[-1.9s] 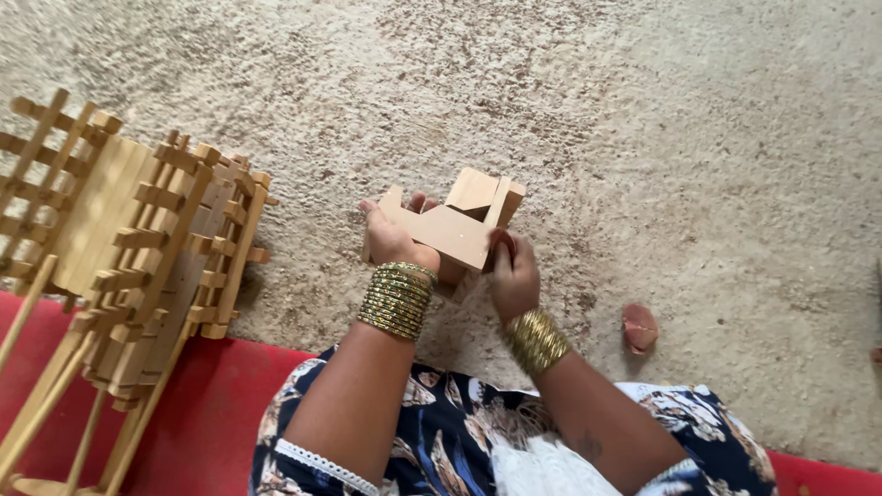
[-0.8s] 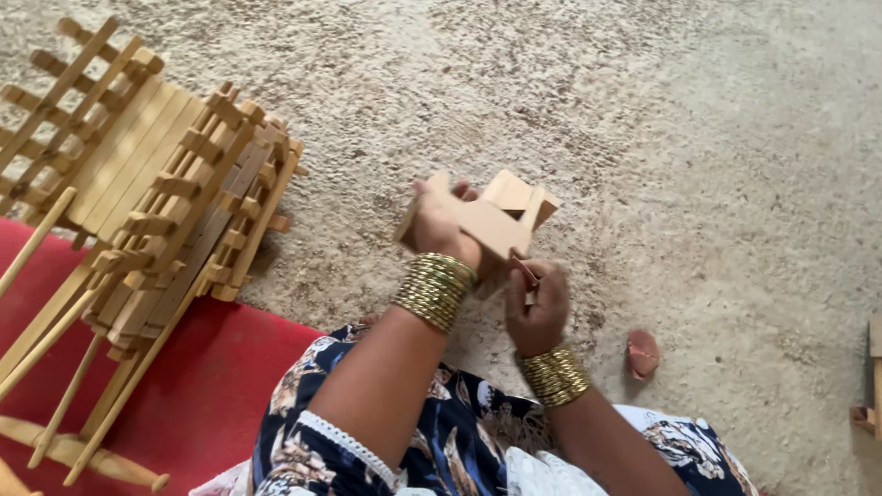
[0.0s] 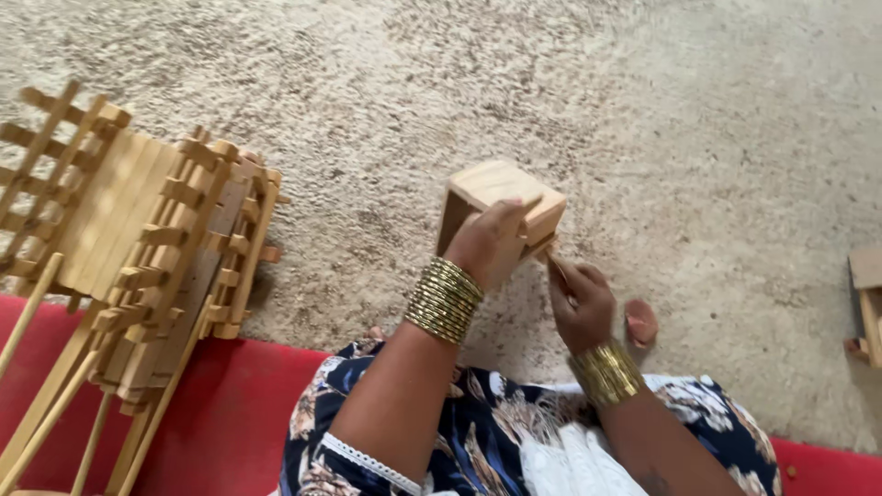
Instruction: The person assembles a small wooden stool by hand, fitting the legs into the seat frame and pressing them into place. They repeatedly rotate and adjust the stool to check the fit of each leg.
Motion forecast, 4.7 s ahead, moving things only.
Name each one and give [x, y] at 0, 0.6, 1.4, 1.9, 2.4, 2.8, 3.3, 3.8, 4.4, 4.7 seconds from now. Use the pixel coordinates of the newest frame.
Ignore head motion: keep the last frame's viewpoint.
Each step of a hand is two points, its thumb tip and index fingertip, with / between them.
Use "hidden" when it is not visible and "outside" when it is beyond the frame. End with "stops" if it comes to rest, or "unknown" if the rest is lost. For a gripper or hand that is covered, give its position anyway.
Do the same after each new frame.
small light wooden boxy assembly: [503, 214] [505, 233] [506, 240] [506, 246] [516, 244] [522, 241] [510, 235] [521, 237] stops
small reddish sandpaper piece: [555, 267] hidden hidden [541, 239] [546, 244] [534, 244] [527, 241] [544, 229] [565, 214] [545, 221]
left hand: [510, 198]/[518, 200] [504, 218]/[507, 209] [514, 236]/[516, 222] [502, 246]/[497, 237] [526, 253]/[499, 241] [535, 255]/[508, 231] [506, 215]/[484, 219] [523, 230]/[501, 229] [530, 237]/[510, 225] [530, 245]/[510, 235]
right hand: [548, 275]/[547, 261] [535, 247]/[533, 246] [554, 243]/[552, 228] [551, 248]/[540, 243] [554, 246]/[545, 249] [545, 248]/[535, 240] [545, 251]/[534, 246] [538, 256]/[531, 248] [572, 238]/[561, 219] [540, 247]/[541, 218]

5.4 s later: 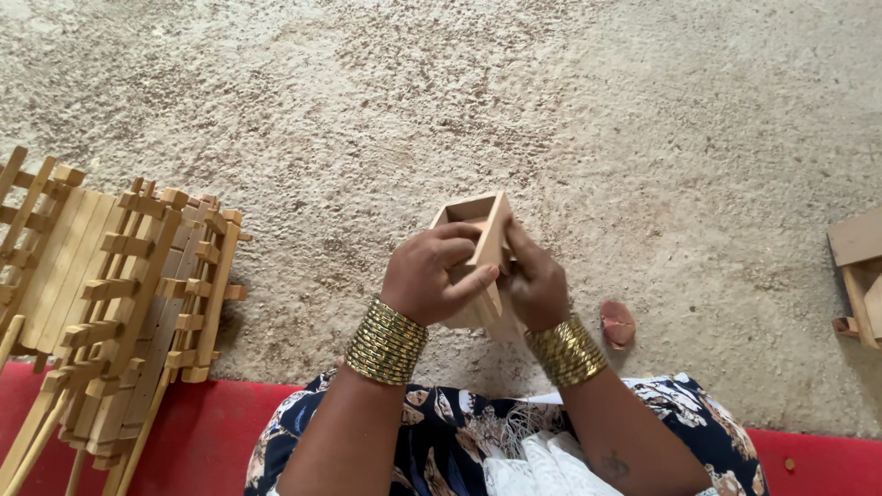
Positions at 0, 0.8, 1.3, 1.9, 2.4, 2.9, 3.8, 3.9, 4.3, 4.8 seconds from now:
small light wooden boxy assembly: [481, 260] [468, 255] [469, 252] [467, 251] [457, 248] [452, 247] [453, 240] [460, 241] stops
small reddish sandpaper piece: [510, 231] [479, 247] [474, 249] [474, 246] [471, 250] [470, 250] [503, 228] [491, 234] [498, 234] [516, 225]
left hand: [493, 267]/[474, 263] [471, 252]/[460, 251] [472, 254]/[456, 253] [445, 226]/[454, 244] [434, 214]/[441, 232] [424, 209]/[430, 225] [464, 226]/[457, 218] [485, 240]/[492, 237] [488, 256]/[493, 233] [479, 252]/[487, 229]
right hand: [506, 253]/[504, 225] [476, 271]/[468, 250] [479, 280]/[468, 263] [479, 278]/[464, 262] [480, 282]/[461, 266] [482, 278]/[464, 264] [510, 254]/[500, 242] [503, 261]/[492, 246] [505, 258]/[490, 249] [511, 251]/[497, 245]

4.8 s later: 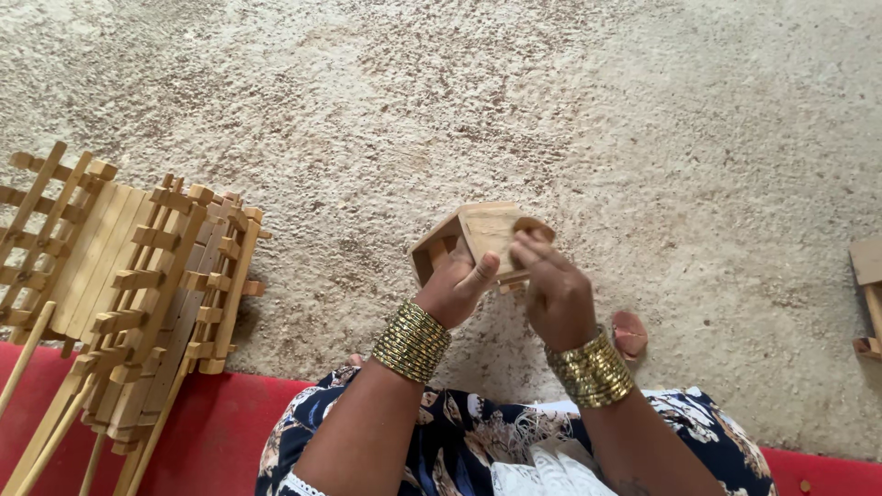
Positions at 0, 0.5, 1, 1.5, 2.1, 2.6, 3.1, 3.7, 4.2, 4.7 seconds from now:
small light wooden boxy assembly: [482, 245] [482, 247] [485, 249] [483, 247] [461, 245] [454, 250] [455, 249] [454, 245] [471, 238] [457, 239]
small reddish sandpaper piece: [532, 231] [537, 228] [540, 227] [544, 224] [517, 236] [484, 260] [487, 251] [476, 266] [477, 264] [458, 274]
left hand: [495, 257]/[502, 235] [488, 250]/[500, 232] [482, 242]/[512, 241] [464, 232]/[497, 236] [403, 214]/[430, 208] [368, 223]/[413, 216] [374, 228]/[416, 215] [379, 228]/[424, 215] [433, 221]/[476, 218] [383, 209]/[428, 198]
right hand: [526, 257]/[512, 251] [532, 252]/[515, 241] [526, 250]/[522, 237] [538, 257]/[522, 237] [515, 266]/[507, 246] [480, 283]/[467, 269] [492, 282]/[478, 259] [473, 288]/[464, 277] [480, 285]/[472, 271] [476, 298]/[453, 285]

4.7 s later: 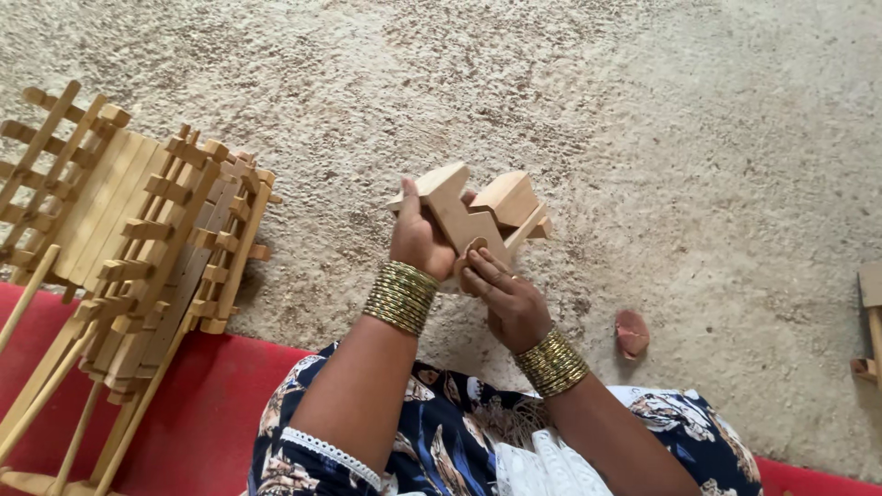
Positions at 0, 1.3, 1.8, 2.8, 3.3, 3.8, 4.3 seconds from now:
small light wooden boxy assembly: [474, 220] [472, 233] [478, 228] [491, 229] [486, 228] [485, 229] [508, 255]
small reddish sandpaper piece: [473, 256] [518, 238] [543, 222] [545, 229] [548, 230] [552, 230] [587, 232]
left hand: [402, 183]/[448, 177] [412, 192]/[438, 184] [460, 209]/[472, 189] [493, 249]/[498, 206] [490, 241]/[492, 208] [496, 240]/[497, 213] [512, 283]/[521, 254]
right hand: [488, 282]/[466, 266] [529, 267]/[518, 234] [545, 252]/[534, 224] [532, 263]/[538, 242] [513, 264]/[520, 246] [554, 238]/[551, 227] [583, 232]/[585, 222]

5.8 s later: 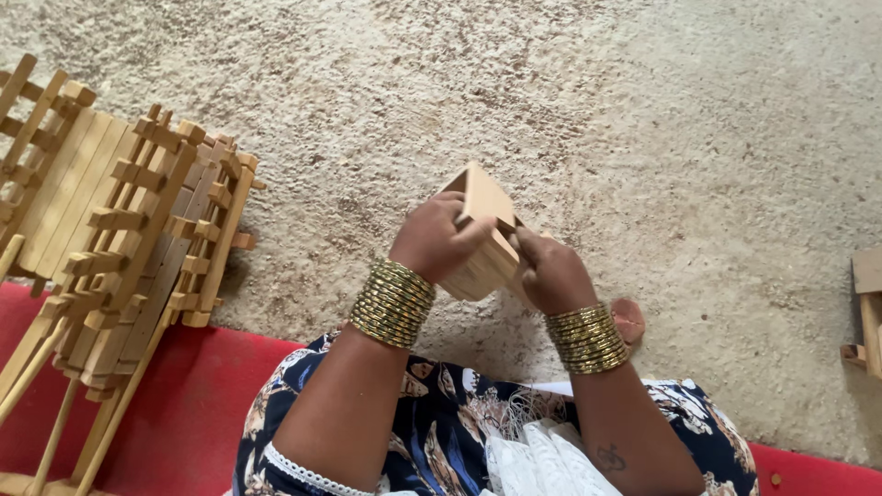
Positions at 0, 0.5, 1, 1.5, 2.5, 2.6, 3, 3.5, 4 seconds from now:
small light wooden boxy assembly: [480, 233] [494, 243] [494, 241] [499, 250] [489, 241] [485, 238] [498, 216] [480, 202] [461, 204]
small reddish sandpaper piece: [515, 240] [528, 231] [543, 220] [533, 210] [520, 226] [522, 218] [513, 219] hidden hidden
left hand: [490, 219]/[473, 234] [509, 255]/[497, 246] [502, 243]/[493, 244] [506, 273]/[489, 263] [515, 241]/[508, 245] [509, 223]/[503, 238] [468, 198]/[494, 203] [429, 171]/[479, 159] [418, 168]/[459, 161]
right hand: [522, 259]/[515, 251] [504, 268]/[500, 259] [554, 225]/[536, 220] [543, 227]/[528, 205] [540, 248]/[519, 225] [523, 238]/[510, 222] [509, 244]/[494, 231] [485, 215]/[466, 200] [442, 208]/[437, 198]

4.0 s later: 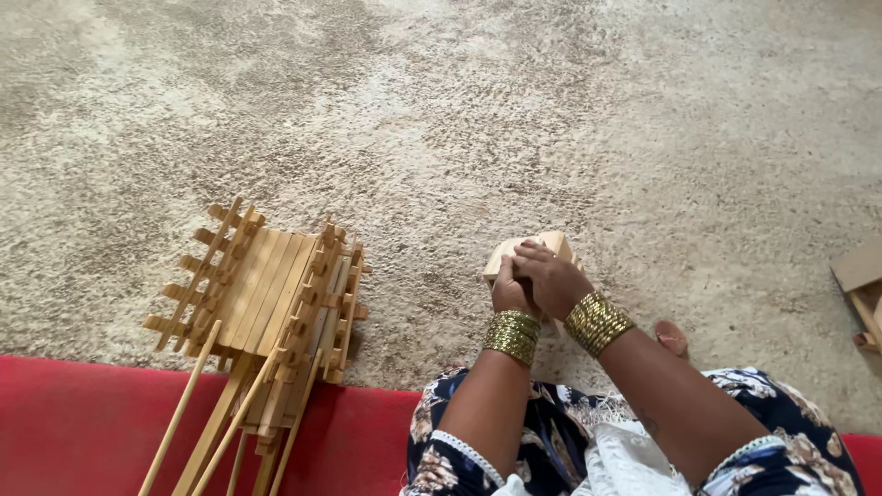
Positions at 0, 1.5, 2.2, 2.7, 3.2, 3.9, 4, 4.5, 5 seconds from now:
small light wooden boxy assembly: [531, 265] [550, 267] [532, 271] [533, 270] [547, 262] [528, 262] [526, 258] [531, 251] [522, 261]
small reddish sandpaper piece: hidden [588, 288] [559, 301] [546, 298] [548, 288] [558, 269] [551, 275] [543, 284] [557, 276]
left hand: [498, 244]/[523, 236] [502, 261]/[514, 254] [485, 260]/[493, 255] [484, 260]/[500, 249] [510, 258]/[531, 251] [470, 240]/[494, 231] [471, 236]/[492, 230] [490, 236]/[502, 230] [477, 245]/[490, 239]
right hand: [519, 269]/[511, 264] [595, 295]/[589, 274] [572, 311]/[558, 288] [553, 303]/[543, 291] [557, 300]/[546, 288] [565, 280]/[550, 266] [559, 282]/[545, 269] [555, 289]/[544, 275] [564, 297]/[557, 272]

